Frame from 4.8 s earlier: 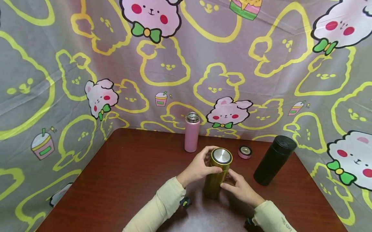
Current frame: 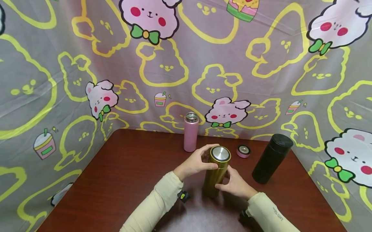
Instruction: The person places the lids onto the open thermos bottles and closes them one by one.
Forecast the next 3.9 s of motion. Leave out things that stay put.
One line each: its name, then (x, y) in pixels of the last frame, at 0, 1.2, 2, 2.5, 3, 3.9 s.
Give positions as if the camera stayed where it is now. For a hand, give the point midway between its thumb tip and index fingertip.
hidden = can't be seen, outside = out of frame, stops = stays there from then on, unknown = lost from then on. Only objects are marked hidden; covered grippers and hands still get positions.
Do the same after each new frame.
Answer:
gold thermos bottle: (213, 179) (218, 147) (219, 136) stops
gold thermos lid with silver top: (220, 155) (224, 127) (223, 117) stops
left hand: (218, 155) (183, 173) (183, 175) (185, 170) (187, 140) (191, 125)
right hand: (215, 176) (218, 147) (219, 135) (219, 134) (231, 142) (240, 148)

